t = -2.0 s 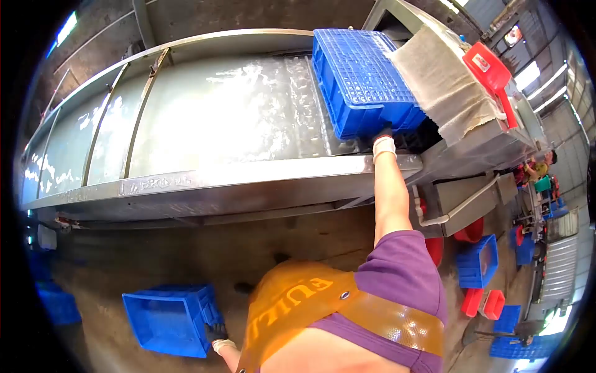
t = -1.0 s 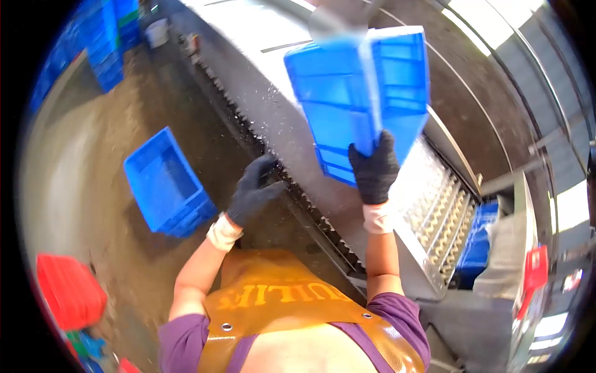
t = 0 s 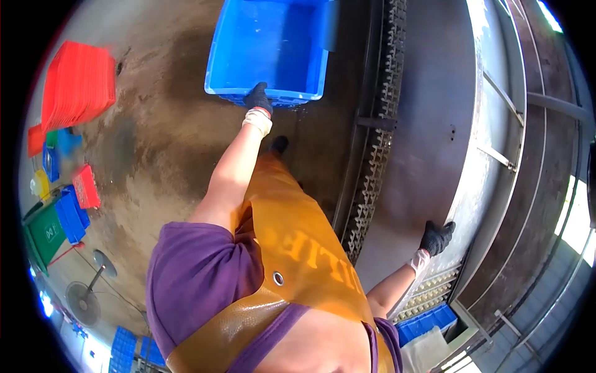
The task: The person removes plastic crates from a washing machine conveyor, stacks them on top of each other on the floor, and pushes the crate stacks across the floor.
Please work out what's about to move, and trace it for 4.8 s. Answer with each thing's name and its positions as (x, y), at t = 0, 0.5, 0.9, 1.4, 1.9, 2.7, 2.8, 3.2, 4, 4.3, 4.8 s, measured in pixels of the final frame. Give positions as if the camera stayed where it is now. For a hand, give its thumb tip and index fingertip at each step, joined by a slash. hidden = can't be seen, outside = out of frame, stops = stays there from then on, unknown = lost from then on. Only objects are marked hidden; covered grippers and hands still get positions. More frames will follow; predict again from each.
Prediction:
blue plastic crate: (270, 48) (254, 22) (281, 31) stops
blue plastic crate: (424, 323) (424, 323) (424, 323) (428, 320) (441, 318) (513, 231) (508, 207) (388, 92) (272, 49) (284, 47) (299, 30)
left hand: (265, 82)/(255, 87) (310, 108)/(307, 102) (431, 250)/(440, 248) (440, 267)/(444, 264) (439, 273)/(445, 270) (480, 260)/(487, 237) (480, 223)/(474, 201) (355, 153)/(347, 142) (292, 97)/(274, 81) (272, 119)/(285, 96) (434, 281)/(452, 279)
right hand: (432, 223)/(453, 223) (430, 236)/(447, 238) (405, 323)/(405, 323) (399, 317)/(398, 318) (433, 312)/(430, 303) (474, 242)/(489, 249) (441, 224)/(458, 220) (446, 235)/(459, 235) (430, 248)/(449, 251) (431, 243)/(446, 246) (426, 277)/(442, 277)

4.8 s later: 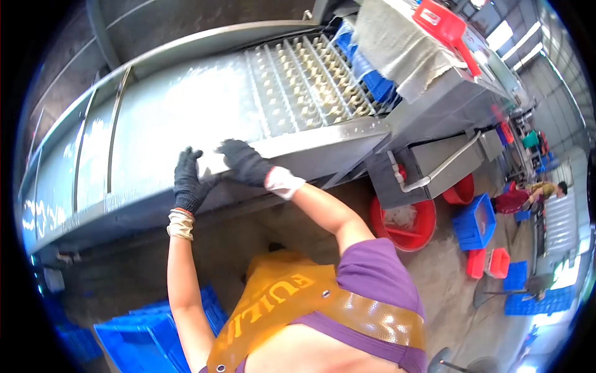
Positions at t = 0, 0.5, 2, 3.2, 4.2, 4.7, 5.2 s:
blue plastic crate: (366, 65) (365, 58) (320, 74) (86, 274) outside hidden outside
left hand: (215, 174)/(198, 153) (237, 171)/(229, 147) (239, 174)/(228, 145) (130, 277)/(131, 273) outside (141, 347)/(140, 345) (242, 176)/(232, 146)
right hand: (224, 174)/(215, 149) (357, 75)/(384, 80) (308, 94)/(311, 103) (153, 292)/(137, 286) (209, 184)/(200, 151) (192, 184)/(188, 156) (289, 134)/(283, 116)

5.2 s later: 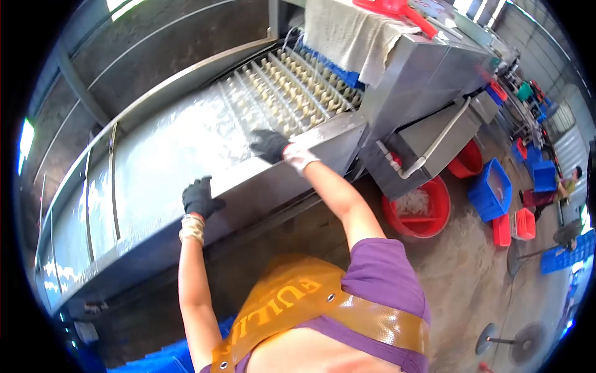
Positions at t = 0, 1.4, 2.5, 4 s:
blue plastic crate: (331, 63) (289, 72) (112, 290) hidden
left hand: (220, 203)/(207, 179) (220, 183)/(218, 177) (142, 300)/(110, 312) outside
right hand: (256, 157)/(247, 143) (278, 95)/(274, 90) (159, 259)/(132, 251) outside

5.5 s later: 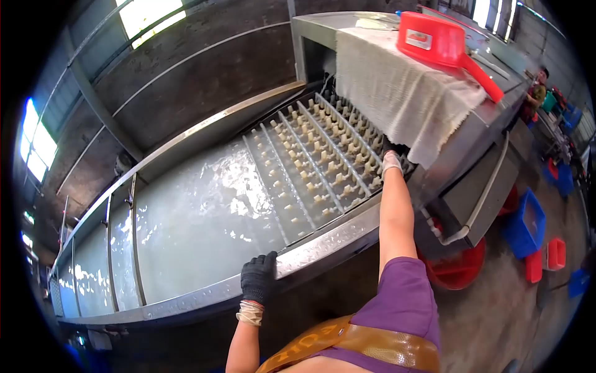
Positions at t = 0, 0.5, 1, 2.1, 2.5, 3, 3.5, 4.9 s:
blue plastic crate: hidden (357, 130) (356, 136) (157, 312) (163, 360) hidden hidden hidden
blue plastic crate: hidden hidden hidden (314, 182) (314, 182) (314, 182) (314, 182) (325, 150)
left hand: (282, 272)/(274, 256) (289, 270)/(280, 252) (292, 276)/(280, 254) outside outside unknown
right hand: (383, 129)/(386, 123) (362, 146)/(358, 140) (339, 150)/(342, 149) (203, 313)/(195, 292) (217, 336)/(200, 316) outside/(158, 369) unknown

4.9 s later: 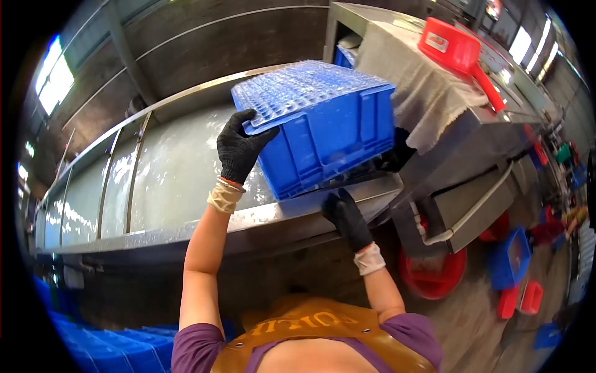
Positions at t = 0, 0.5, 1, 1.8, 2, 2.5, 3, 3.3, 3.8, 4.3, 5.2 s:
blue plastic crate: (317, 126) (205, 163) (122, 252) (95, 283) hidden hidden hidden hidden hidden hidden hidden
blue plastic crate: (345, 56) (345, 56) (345, 56) (345, 56) (345, 56) (345, 56) (345, 56) (345, 56) (317, 110) (250, 130) (108, 361)
left hand: (277, 131)/(257, 115) (201, 254)/(172, 248) (136, 326)/(99, 331) unknown
right hand: (340, 205)/(335, 192) (270, 202)/(277, 182) (154, 267)/(132, 245) (176, 277)/(170, 247) (76, 284)/(71, 262) unknown

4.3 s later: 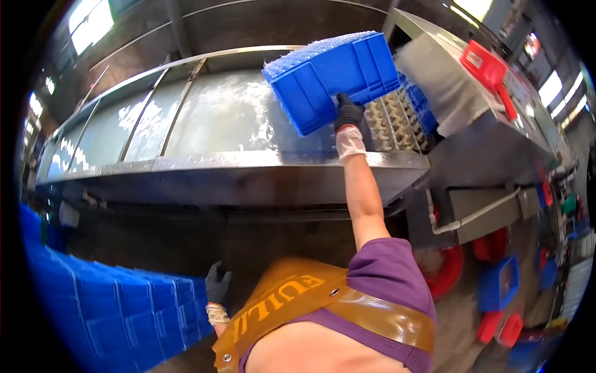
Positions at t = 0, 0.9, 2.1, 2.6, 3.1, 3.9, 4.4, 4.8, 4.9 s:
blue plastic crate: (190, 311) (190, 311) (190, 311) (190, 311) (198, 318) (170, 321) (150, 296) stops
blue plastic crate: (189, 310) (189, 310) (189, 310) (189, 310) (190, 313) (164, 322) (143, 309) (141, 303) (142, 302)
blue plastic crate: (166, 315) (166, 315) (166, 315) (166, 315) (169, 317) (136, 321) (120, 317) (118, 311) (118, 309)
blue plastic crate: (137, 322) (137, 322) (137, 322) (137, 322) (133, 351) (81, 308) (73, 296) (73, 301) (75, 301)
blue plastic crate: (101, 322) (101, 322) (101, 322) (101, 322) (101, 344) hidden hidden hidden hidden
blue plastic crate: (331, 82) (116, 263) hidden hidden hidden hidden hidden hidden hidden
blue plastic crate: (205, 308) (205, 308) (205, 308) (205, 308) (206, 316) (178, 321) (161, 291) stops
blue plastic crate: (218, 303) (218, 303) (218, 303) (218, 303) (216, 308) (190, 322) (177, 289) stops
left hand: (228, 274)/(219, 264) (199, 254)/(157, 247) unknown
right hand: (339, 93)/(350, 96) (237, 202)/(217, 177) unknown

